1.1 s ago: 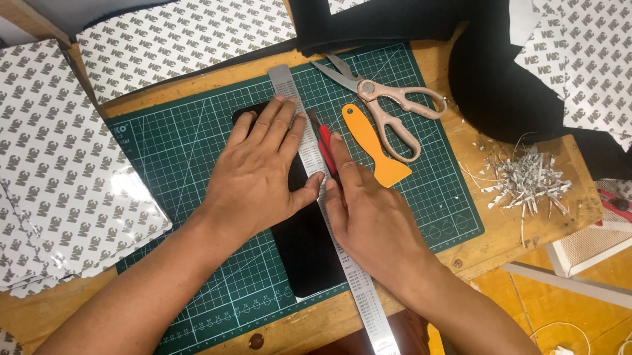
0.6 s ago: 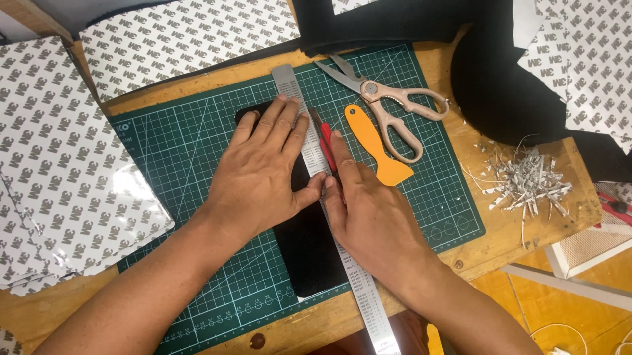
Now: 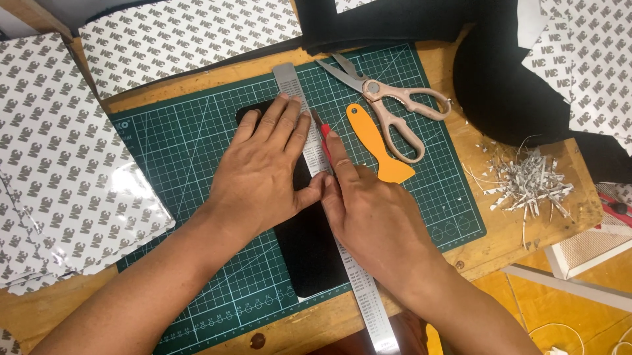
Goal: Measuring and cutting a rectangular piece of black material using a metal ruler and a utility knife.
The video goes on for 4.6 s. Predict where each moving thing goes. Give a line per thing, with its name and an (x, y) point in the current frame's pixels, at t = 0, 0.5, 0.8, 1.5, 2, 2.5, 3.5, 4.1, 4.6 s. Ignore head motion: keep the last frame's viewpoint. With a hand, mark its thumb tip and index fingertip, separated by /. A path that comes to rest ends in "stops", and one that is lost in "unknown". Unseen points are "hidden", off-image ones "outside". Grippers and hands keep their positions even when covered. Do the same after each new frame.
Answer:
red utility knife: (329, 153) (342, 184) (353, 207) (331, 154) (325, 152) (324, 148) (348, 206) (365, 209) (349, 200)
right hand: (324, 184)/(331, 134) (339, 228)/(342, 173) (354, 246)/(357, 189) (328, 185)/(334, 132) (323, 182)/(329, 128) (321, 188)/(324, 135) (346, 253)/(347, 198) (362, 250)/(377, 189) (347, 238)/(358, 180)

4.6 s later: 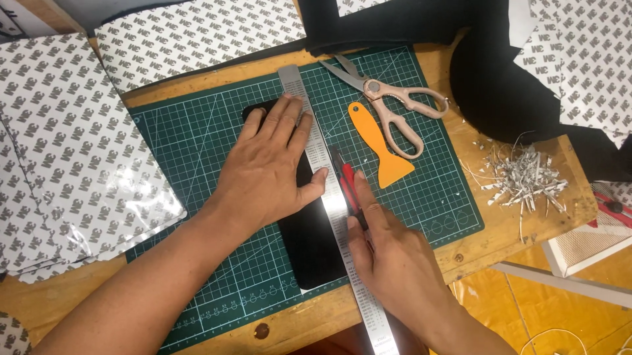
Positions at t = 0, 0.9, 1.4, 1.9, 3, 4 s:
red utility knife: (352, 192) (349, 188) (375, 169) (435, 139) (452, 145) (452, 145)
metal ruler: (338, 214) (338, 214) (338, 214) (338, 214) (338, 214) (328, 204)
left hand: (327, 171)/(310, 112) (328, 171)/(310, 112) (328, 171)/(311, 112) (327, 171)/(311, 111) (326, 171)/(309, 114) (306, 142)/(290, 94)
right hand: (350, 230)/(360, 174) (349, 230)/(354, 178) (370, 209)/(390, 156) (439, 161)/(454, 136) (338, 114)/(333, 115) (342, 104)/(340, 104)

